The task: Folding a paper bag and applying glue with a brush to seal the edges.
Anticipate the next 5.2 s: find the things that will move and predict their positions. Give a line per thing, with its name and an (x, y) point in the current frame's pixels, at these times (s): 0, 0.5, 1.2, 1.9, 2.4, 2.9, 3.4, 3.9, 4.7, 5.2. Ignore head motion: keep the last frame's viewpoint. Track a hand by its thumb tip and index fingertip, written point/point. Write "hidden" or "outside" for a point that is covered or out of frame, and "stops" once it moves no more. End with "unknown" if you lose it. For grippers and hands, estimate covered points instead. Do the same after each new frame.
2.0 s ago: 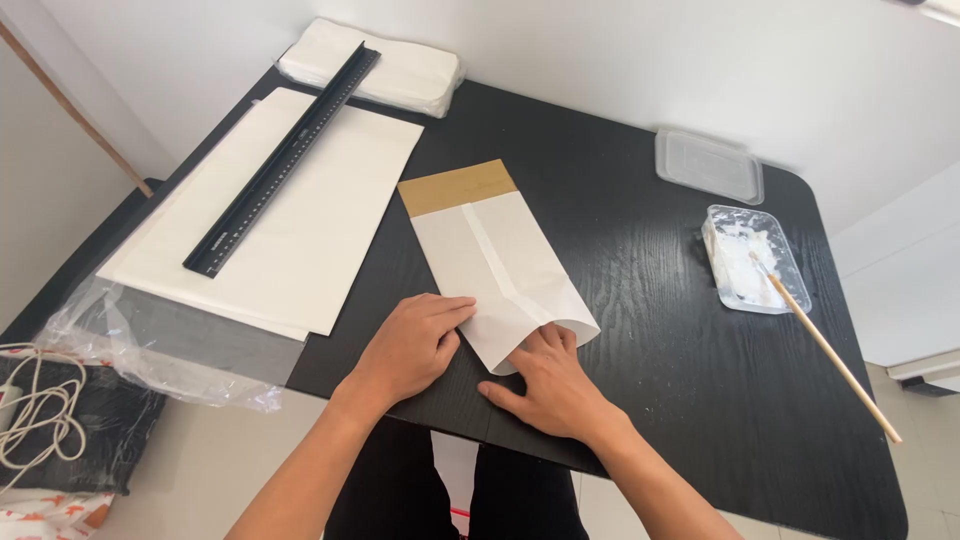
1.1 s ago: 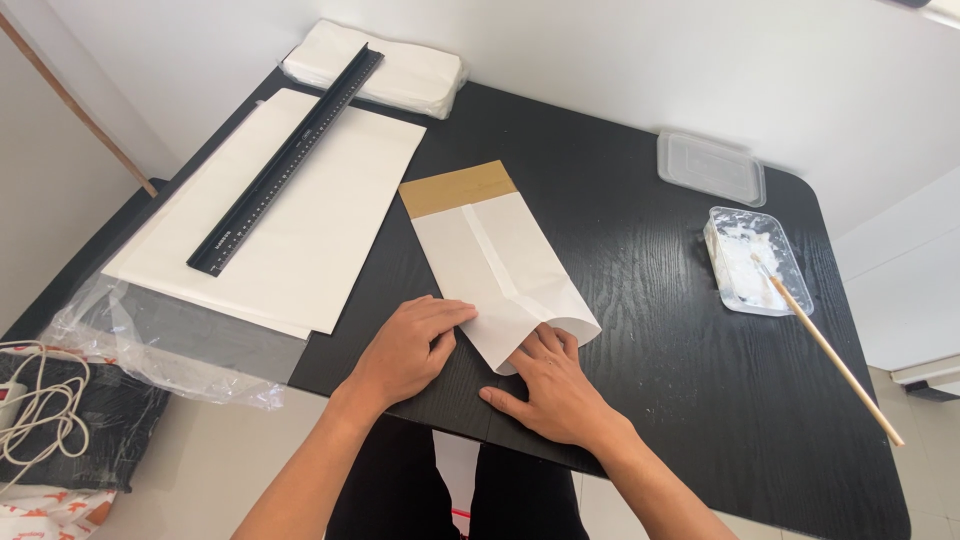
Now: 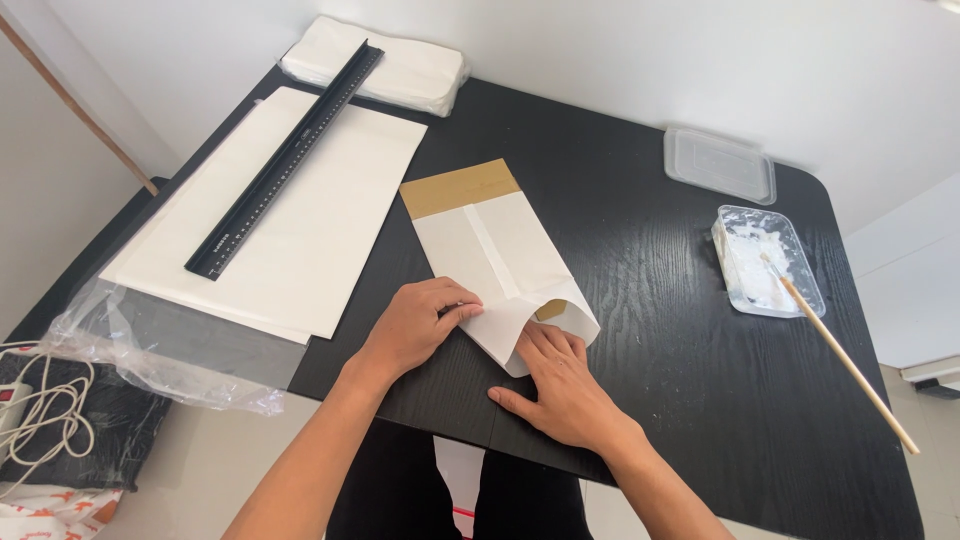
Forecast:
left hand: (476, 306)/(481, 308) (478, 312)/(486, 317) (473, 300)/(479, 298) (467, 297)/(469, 297) (464, 293)/(462, 295) (458, 289)/(456, 293) (455, 286)/(455, 289) (457, 286)/(455, 290) (457, 284)/(455, 287) (455, 284)/(459, 283)
right hand: (493, 391)/(499, 328) (493, 383)/(499, 330) (492, 379)/(499, 326) (504, 384)/(515, 305) (580, 276)/(566, 258) (572, 281)/(559, 270) (573, 288)/(557, 273) (578, 320)/(555, 300) (511, 353)/(495, 336) (479, 361)/(475, 326)

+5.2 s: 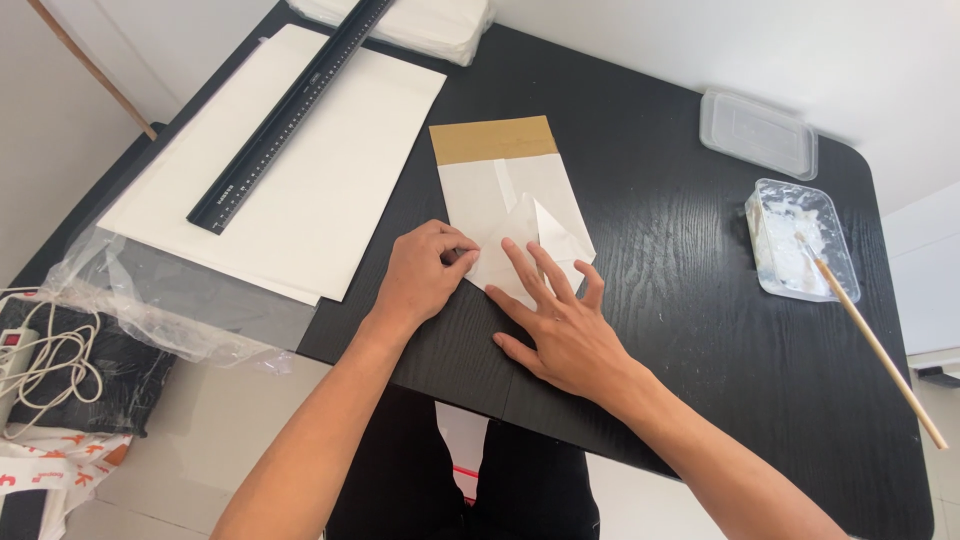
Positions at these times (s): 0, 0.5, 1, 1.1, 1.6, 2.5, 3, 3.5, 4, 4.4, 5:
left hand: (473, 251)/(476, 250) (473, 253)/(475, 249) (479, 255)/(478, 257) (478, 253)/(481, 257) (480, 257)/(484, 262) (480, 250)/(482, 272) (480, 246)/(481, 275) (481, 248)/(480, 273) (481, 254)/(484, 267) stops
right hand: (496, 333)/(492, 296) (541, 363)/(536, 327) (596, 286)/(585, 240) (597, 274)/(580, 238) (568, 281)/(562, 251) (504, 280)/(494, 254) (500, 281)/(489, 286) (499, 281)/(496, 278) (511, 286)/(514, 243) (506, 274)/(505, 260) (494, 287)/(494, 270)

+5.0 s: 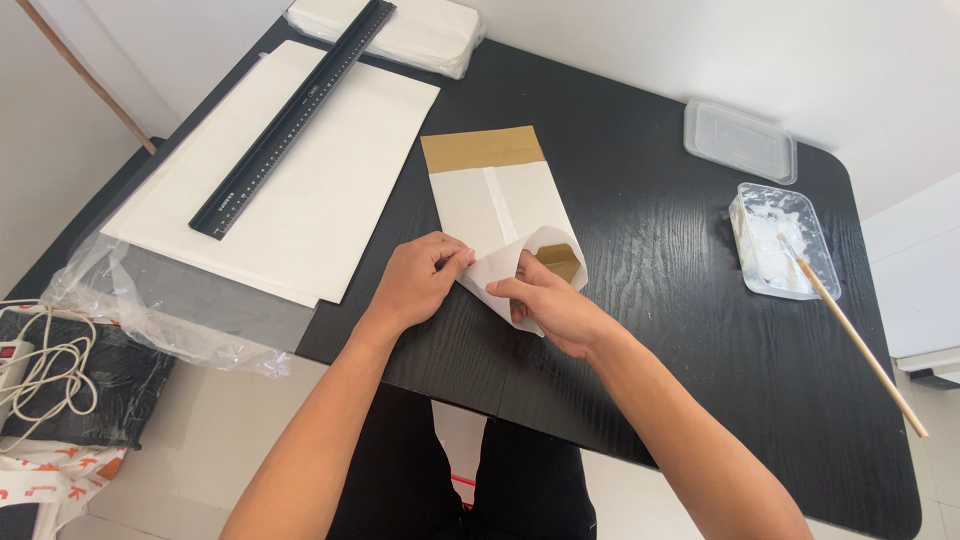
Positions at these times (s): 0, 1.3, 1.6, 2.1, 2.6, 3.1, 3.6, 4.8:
white paper bag with brown cardboard insert: (502, 228) (503, 225) (507, 223) (506, 224) (507, 236) (513, 256) stops
left hand: (468, 249)/(473, 264) (462, 252)/(465, 251) (462, 250)/(461, 253) (464, 251)/(460, 257) (457, 267)/(456, 272) (459, 281)/(458, 288) stops
right hand: (487, 284)/(487, 269) (586, 294)/(572, 256) (609, 245)/(592, 230) (599, 255)/(578, 243) (602, 276)/(575, 265) (603, 293)/(579, 289) (535, 297)/(537, 272) (514, 308)/(519, 299)

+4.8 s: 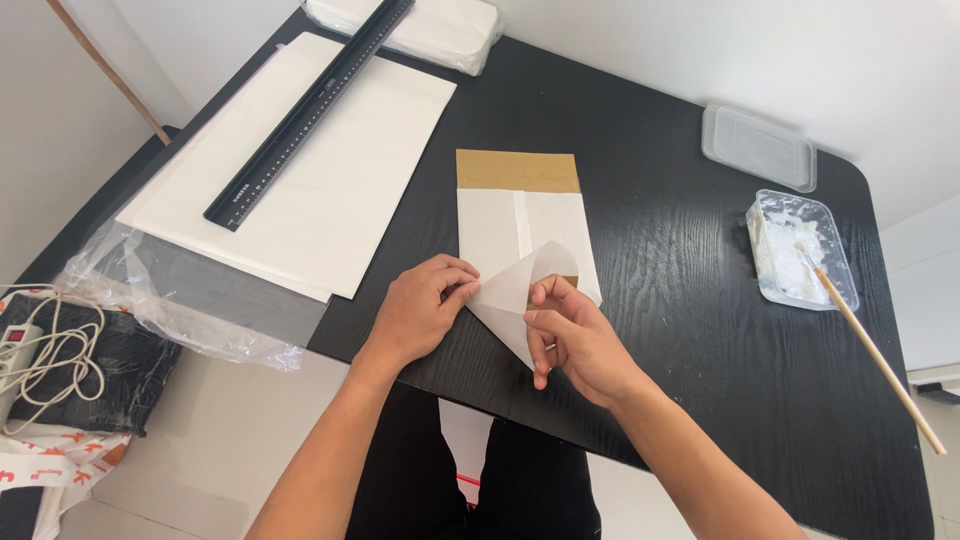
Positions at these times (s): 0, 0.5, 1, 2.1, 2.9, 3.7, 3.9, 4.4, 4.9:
right hand: (528, 312)/(533, 302) (529, 312)/(530, 298) (561, 303)/(562, 277) (588, 260)/(585, 256) (495, 301)/(489, 281) (534, 311)/(556, 275) (517, 336)/(551, 264) (524, 322)/(527, 278) (518, 316)/(512, 277)

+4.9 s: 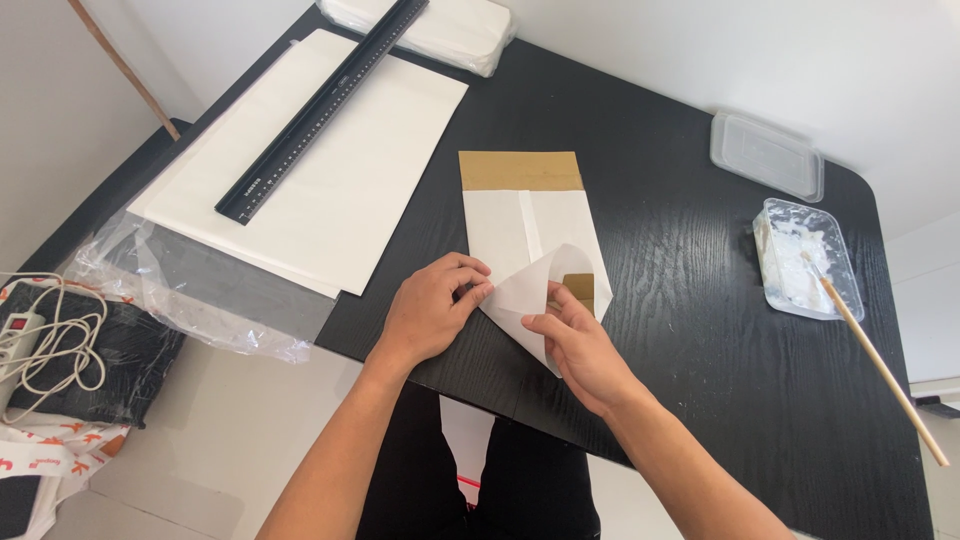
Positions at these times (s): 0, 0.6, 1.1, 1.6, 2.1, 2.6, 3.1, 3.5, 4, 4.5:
left hand: (489, 279)/(491, 293) (489, 281)/(488, 290) (487, 281)/(484, 292) (481, 283)/(476, 287) (478, 286)/(476, 288) (477, 284)/(475, 288) (483, 282)/(473, 290) (481, 278)/(476, 282) (488, 273)/(485, 272) (599, 278)/(589, 268)
right hand: (526, 316)/(521, 278) (535, 312)/(536, 265) (525, 350)/(564, 265) (532, 239)/(523, 231) (501, 276)/(505, 271) (533, 237)/(535, 232) (602, 278)/(600, 273) (594, 291)/(596, 282) stops

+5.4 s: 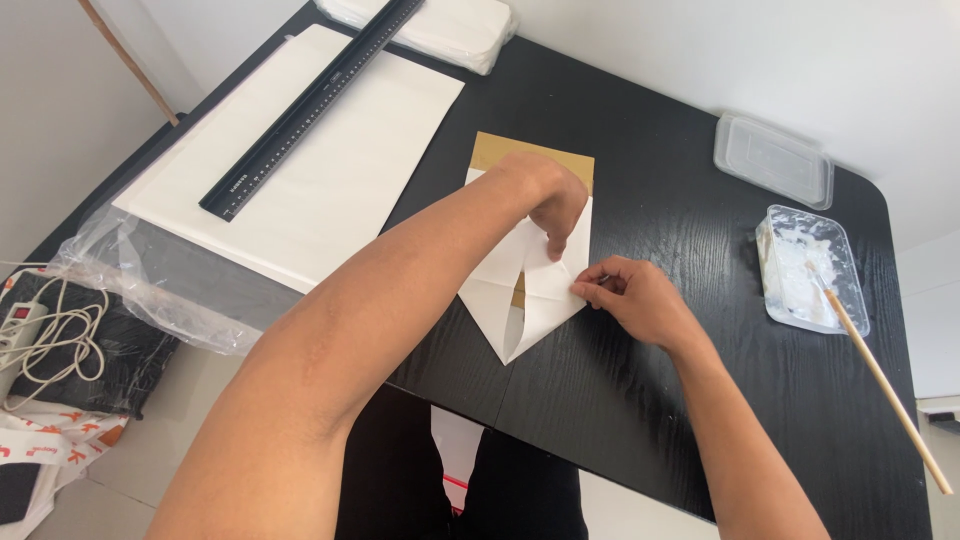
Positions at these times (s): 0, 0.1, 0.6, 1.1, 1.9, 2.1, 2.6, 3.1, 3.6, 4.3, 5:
left hand: (551, 250)/(555, 237) (555, 256)/(559, 244) (545, 235)/(552, 223) (542, 211)/(542, 203) (458, 265)/(460, 266) (457, 266)/(460, 267) (458, 264)/(461, 268) (460, 269)/(464, 266) (455, 313)/(461, 308) (463, 353)/(491, 343) (463, 362)/(506, 356)
right hand: (578, 292)/(579, 285) (573, 286)/(573, 283) (572, 288)/(574, 285) (573, 286)/(576, 285) (575, 289)/(575, 282) (563, 266)/(565, 258) (541, 231)/(535, 231) (563, 275)/(562, 265) (573, 284)/(560, 279) stops

